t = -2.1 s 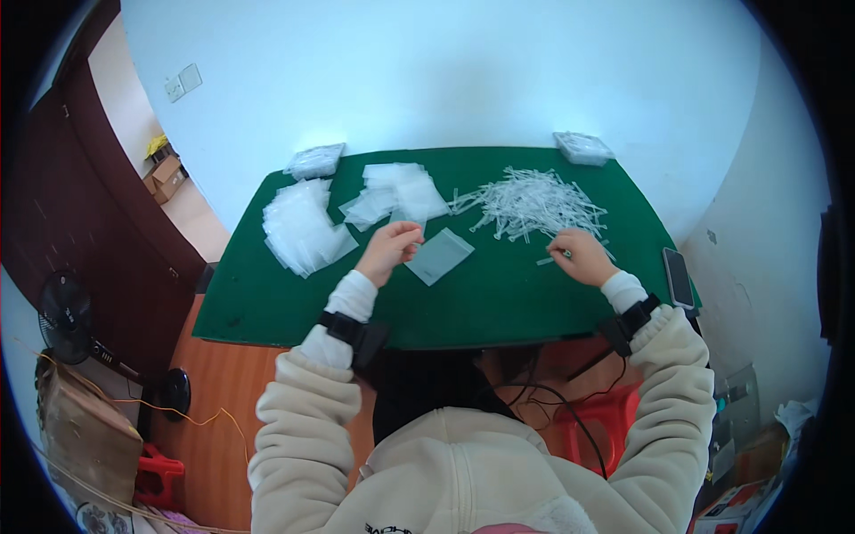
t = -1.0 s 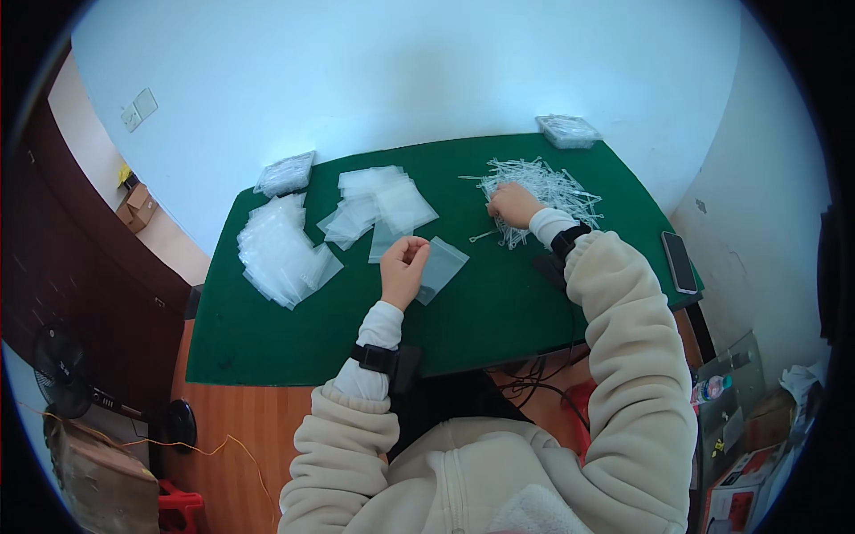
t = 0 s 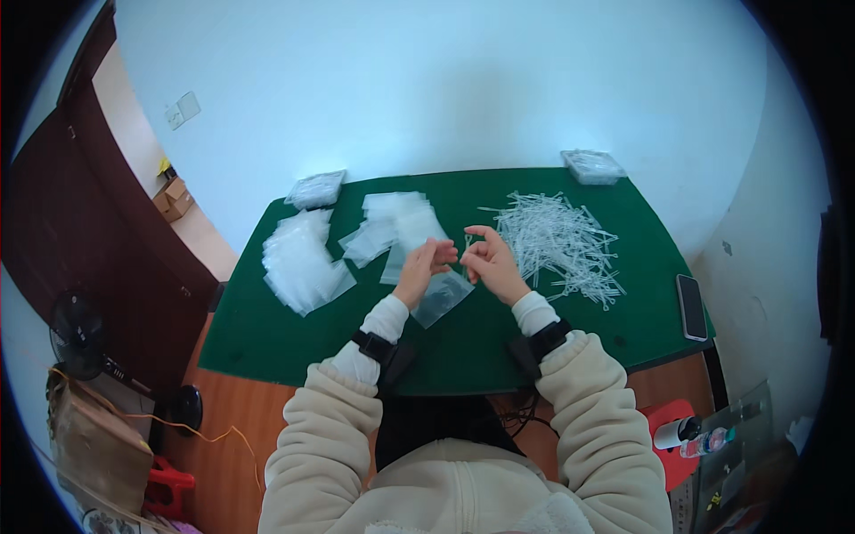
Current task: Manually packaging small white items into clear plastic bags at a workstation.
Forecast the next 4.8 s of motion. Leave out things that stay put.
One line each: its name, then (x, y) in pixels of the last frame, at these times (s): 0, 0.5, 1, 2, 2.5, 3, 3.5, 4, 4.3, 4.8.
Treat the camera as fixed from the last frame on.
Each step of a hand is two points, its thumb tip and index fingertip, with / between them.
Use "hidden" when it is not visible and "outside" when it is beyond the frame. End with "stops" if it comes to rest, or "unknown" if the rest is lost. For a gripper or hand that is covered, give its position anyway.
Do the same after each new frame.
bunch of white plastic ties: hidden hidden hidden (457, 274) (414, 245) (433, 249) (444, 257) (458, 264) (459, 265) (409, 246)
white plastic tie: hidden hidden (479, 259) (463, 269) hidden hidden hidden hidden hidden hidden
white plastic tie: hidden hidden hidden hidden (486, 260) (476, 257) (477, 275) (463, 263) hidden hidden
left hand: (442, 245)/(453, 243) (442, 258)/(450, 258) (421, 252)/(430, 245) (457, 270)/(471, 272) (417, 248)/(429, 247) (431, 254)/(444, 254) (443, 259)/(456, 263) (456, 268)/(469, 274) (458, 268)/(471, 275) (407, 244)/(418, 246)
right hand: (467, 255)/(466, 255) (499, 243)/(505, 230) (497, 261)/(496, 259) (467, 262)/(468, 259) (491, 258)/(494, 256) (482, 258)/(485, 258) (478, 248)/(477, 242) (468, 261)/(466, 255) (467, 263)/(467, 256) (482, 269)/(483, 268)

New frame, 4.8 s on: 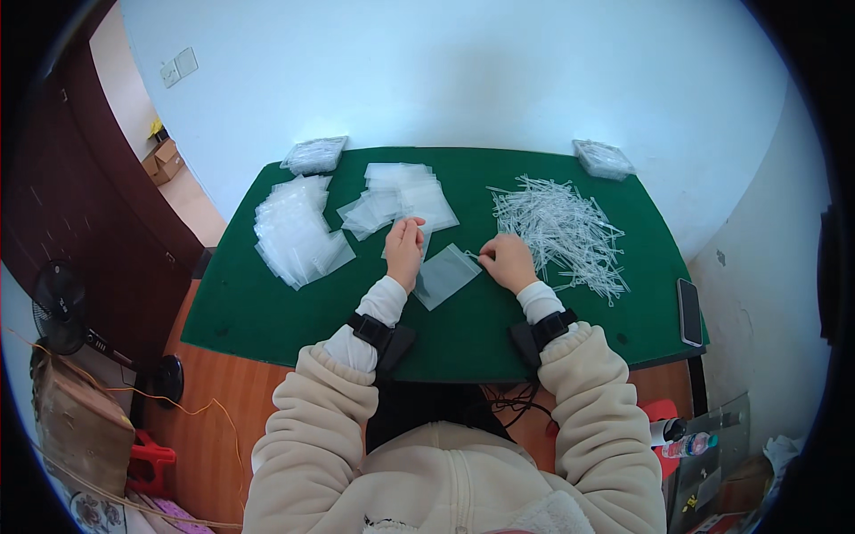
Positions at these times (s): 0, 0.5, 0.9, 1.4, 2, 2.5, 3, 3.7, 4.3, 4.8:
bunch of white plastic ties: (413, 222) (440, 235) (459, 246) (464, 248) (446, 236) (446, 236) (449, 237) (448, 237) (463, 246) (463, 248)
white plastic tie: (474, 256) (477, 234) (466, 245) hidden hidden hidden hidden hidden hidden hidden
white plastic tie: hidden hidden hidden hidden hidden (493, 238) (479, 252) (462, 253) (469, 245) hidden
left hand: (411, 220)/(422, 222) (441, 236)/(452, 238) (459, 247)/(470, 254) (462, 251)/(473, 259) (447, 240)/(456, 247) (447, 239)/(457, 247) (449, 240)/(458, 247) (441, 235)/(451, 241) (458, 250)/(468, 261) (462, 254)/(471, 263)
right hand: (486, 253)/(487, 251) (482, 243)/(482, 233) (475, 244)/(471, 235) (475, 244)/(473, 238) (502, 249)/(508, 248) (503, 250)/(504, 251) (501, 259)/(504, 259) (473, 251)/(469, 247) (477, 243)/(477, 234) (475, 247)/(474, 239)

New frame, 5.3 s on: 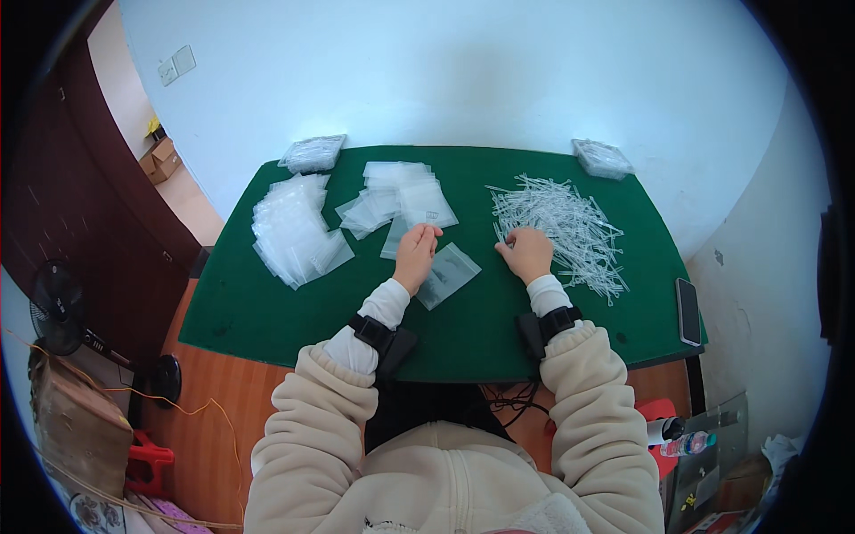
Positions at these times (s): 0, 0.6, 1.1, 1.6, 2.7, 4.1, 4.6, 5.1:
bunch of white plastic ties: (432, 224) (433, 224) (446, 237) (465, 242) (456, 252) (466, 245) (461, 240) (459, 237)
white plastic tie: (500, 235) (485, 234) (465, 249) (472, 244) hidden hidden hidden hidden
left hand: (432, 227)/(442, 236) (431, 227)/(440, 234) (443, 237)/(453, 245) (461, 247)/(470, 260) (472, 270)/(480, 275) (462, 253)/(474, 262) (459, 248)/(470, 256) (455, 244)/(467, 251)
right hand: (503, 242)/(511, 242) (499, 243)/(502, 244) (476, 247)/(474, 245) (479, 244)/(481, 236) (478, 252)/(477, 248) (478, 242)/(473, 241) (478, 241)/(473, 238) (496, 256)/(503, 250)

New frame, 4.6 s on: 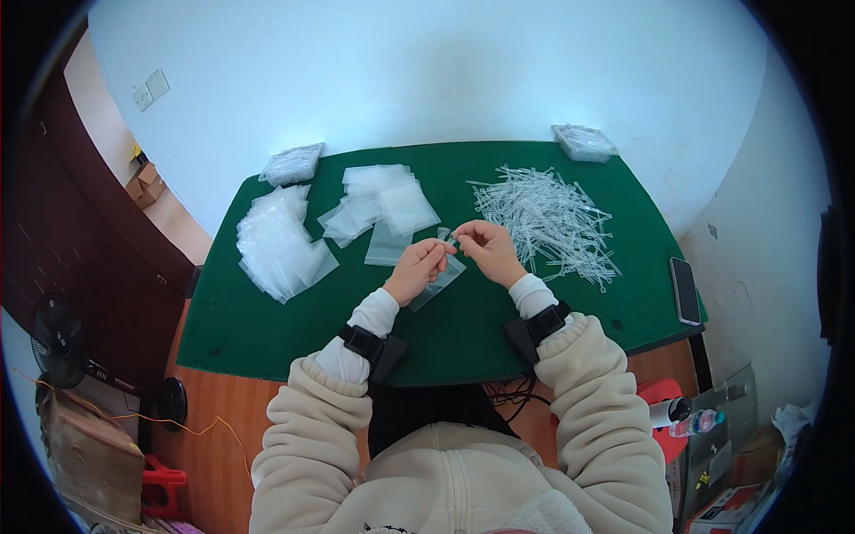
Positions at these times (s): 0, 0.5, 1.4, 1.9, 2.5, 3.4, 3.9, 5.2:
bunch of white plastic ties: (444, 239) (442, 236) (426, 228) (442, 236) (448, 244) (441, 244) (420, 229) (446, 254)
white plastic tie: hidden (479, 240) (469, 226) (462, 247) hidden hidden hidden hidden
white plastic tie: hidden hidden hidden hidden hidden hidden (466, 220) (452, 249)
left hand: (443, 247)/(454, 254) (438, 244)/(451, 249) (425, 229)/(437, 236) (443, 243)/(449, 252) (452, 255)/(461, 261) (453, 261)/(461, 262) (429, 238)/(438, 237) (454, 265)/(463, 269)
right hand: (461, 238)/(456, 235) (483, 251)/(489, 245) (477, 234)/(475, 230) (465, 234)/(463, 225) (457, 243)/(455, 234) (492, 239)/(502, 232) (470, 231)/(471, 229) (459, 245)/(457, 239)

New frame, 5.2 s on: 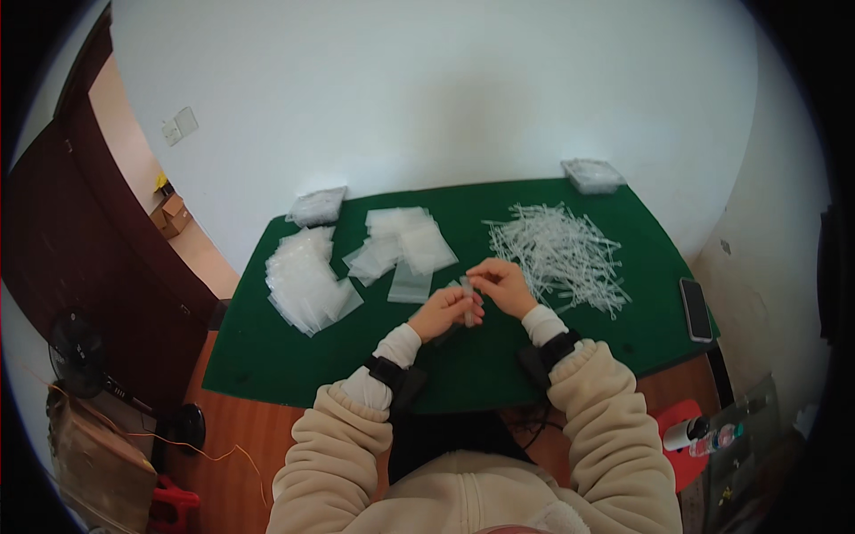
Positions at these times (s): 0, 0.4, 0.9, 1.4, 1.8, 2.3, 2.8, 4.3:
bunch of white plastic ties: (462, 290) (459, 287) (460, 277) (459, 274) (458, 273) (459, 273) (463, 276) (461, 283)
white plastic tie: hidden hidden hidden (495, 272) (496, 278) (496, 277) (497, 278) (466, 286)
left hand: (470, 300)/(479, 304) (468, 301)/(477, 303) (461, 288)/(471, 292) (455, 282)/(465, 286) (455, 280)/(466, 286) (455, 282)/(466, 283) (457, 286)/(466, 283) (458, 289)/(467, 296)
right hand: (475, 282)/(472, 276) (470, 287)/(466, 279) (473, 281)/(473, 276) (499, 278)/(508, 270) (504, 283)/(508, 284) (501, 283)/(505, 280) (504, 283)/(508, 280) (471, 296)/(471, 288)

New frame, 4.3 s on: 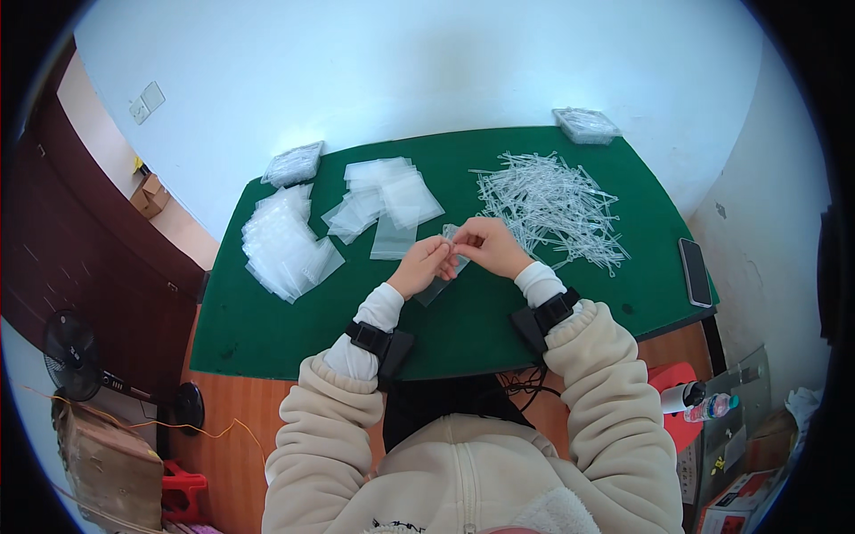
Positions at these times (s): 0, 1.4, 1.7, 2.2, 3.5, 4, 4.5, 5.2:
bunch of white plastic ties: (449, 238) (449, 233) (448, 230) (447, 230) (449, 241) (416, 227) (442, 247) (453, 252)
white plastic tie: hidden (474, 247) (474, 247) (474, 247) (474, 247) (465, 230) (456, 247) hidden
left hand: (446, 244)/(456, 252) (449, 241)/(462, 246) (448, 239)/(460, 241) (446, 238)/(458, 239) (454, 252)/(464, 258) (417, 223)/(428, 225) (446, 247)/(456, 254) (454, 254)/(466, 261)
right hand: (461, 251)/(461, 242) (466, 229)/(460, 225) (466, 228)/(463, 223) (465, 229)/(465, 225) (469, 231)/(466, 223) (477, 233)/(477, 232) (465, 242)/(464, 238) (464, 237)/(457, 223)

